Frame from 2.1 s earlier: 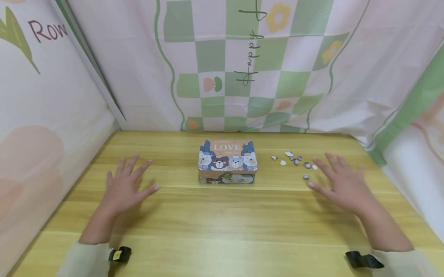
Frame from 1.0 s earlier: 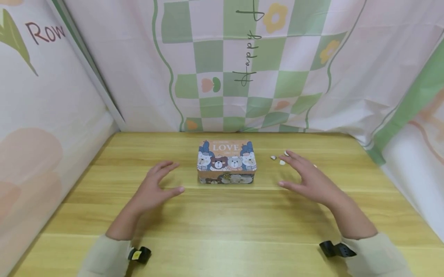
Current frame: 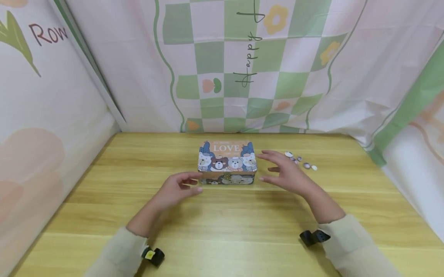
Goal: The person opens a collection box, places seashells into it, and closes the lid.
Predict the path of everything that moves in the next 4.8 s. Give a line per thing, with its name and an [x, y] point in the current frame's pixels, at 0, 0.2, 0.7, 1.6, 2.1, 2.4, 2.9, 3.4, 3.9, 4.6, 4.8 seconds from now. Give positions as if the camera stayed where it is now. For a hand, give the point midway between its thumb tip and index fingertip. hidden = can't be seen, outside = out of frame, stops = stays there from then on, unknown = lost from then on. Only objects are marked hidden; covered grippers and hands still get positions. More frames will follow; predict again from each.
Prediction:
left hand: [212, 182] [216, 184] [224, 185] [229, 183] [229, 180] [230, 178] [229, 178] [229, 172] [229, 163] [218, 154] [212, 150]
right hand: [267, 167] [265, 166] [260, 167] [255, 167] [253, 166] [253, 167] [254, 166] [253, 161] [255, 154] [255, 143] [255, 142]

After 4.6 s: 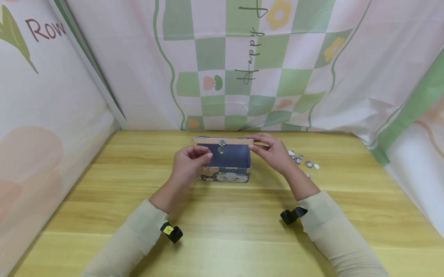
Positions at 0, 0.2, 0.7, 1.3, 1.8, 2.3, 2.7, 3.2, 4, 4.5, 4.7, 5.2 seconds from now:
bear-patterned tin box with hinged lid: [223, 159] [223, 159] [223, 157] [223, 153] [223, 151] [224, 151] [225, 150] [225, 147] [226, 153] [226, 156] stops
left hand: [220, 153] [213, 148] [203, 136] [204, 129] [206, 127] [205, 123] [207, 126] [208, 131] [209, 140] [209, 143] [209, 144] [208, 148]
right hand: [257, 142] [257, 140] [258, 136] [263, 127] [263, 127] [263, 126] [262, 127] [260, 131] [261, 138] [261, 141] [261, 141] [264, 145]

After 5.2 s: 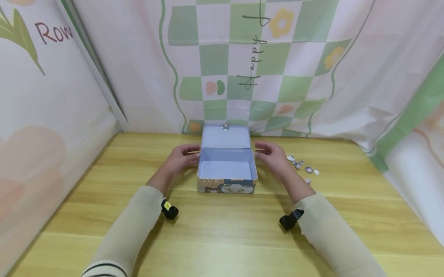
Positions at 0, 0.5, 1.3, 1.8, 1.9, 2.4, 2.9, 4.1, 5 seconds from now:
small purple and white seashell: hidden hidden hidden [307, 182] [307, 182] [307, 182] [307, 182] [305, 178] [292, 166]
left hand: [209, 151] [209, 158] [208, 164] stops
right hand: [265, 149] [271, 153] [284, 163] [299, 165] [303, 165] [316, 170] [321, 178] [313, 180] [302, 167]

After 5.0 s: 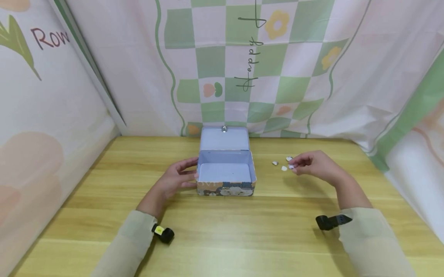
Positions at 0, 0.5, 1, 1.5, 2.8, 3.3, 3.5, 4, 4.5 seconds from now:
small purple and white seashell: [291, 167] [279, 163] [263, 158] [248, 154] [217, 163] [201, 172] stops
right hand: [301, 168] [289, 164] [273, 160] [258, 156] [227, 160] [229, 159] [232, 159] [235, 163] [245, 164]

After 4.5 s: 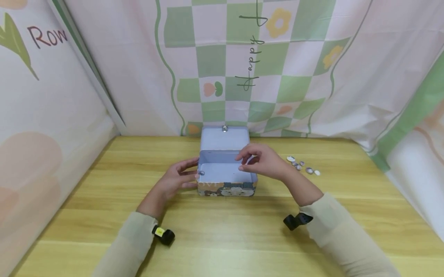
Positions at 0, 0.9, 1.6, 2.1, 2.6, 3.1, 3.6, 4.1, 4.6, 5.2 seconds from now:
round purple and white seashell: [309, 170] [309, 170] [309, 170] [309, 170] [309, 170] [309, 170] [309, 170] [309, 169] [306, 167] [298, 164]
right hand: [247, 165] [274, 161] [298, 160] [313, 162] [319, 165] [319, 168] [318, 170] [316, 170] [315, 168] [306, 164]

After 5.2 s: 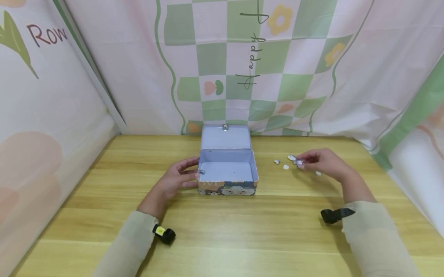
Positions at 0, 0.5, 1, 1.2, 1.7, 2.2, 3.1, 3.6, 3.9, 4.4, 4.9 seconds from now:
round purple and white seashell: [299, 163] [289, 157] [277, 153] [271, 152] [260, 148] [244, 144] [219, 152] [217, 156] [216, 158] [215, 177] [215, 177]
right hand: [307, 163] [297, 157] [285, 153] [280, 153] [269, 150] [252, 147] [227, 154] [226, 156] [226, 159] [229, 158] [239, 159]

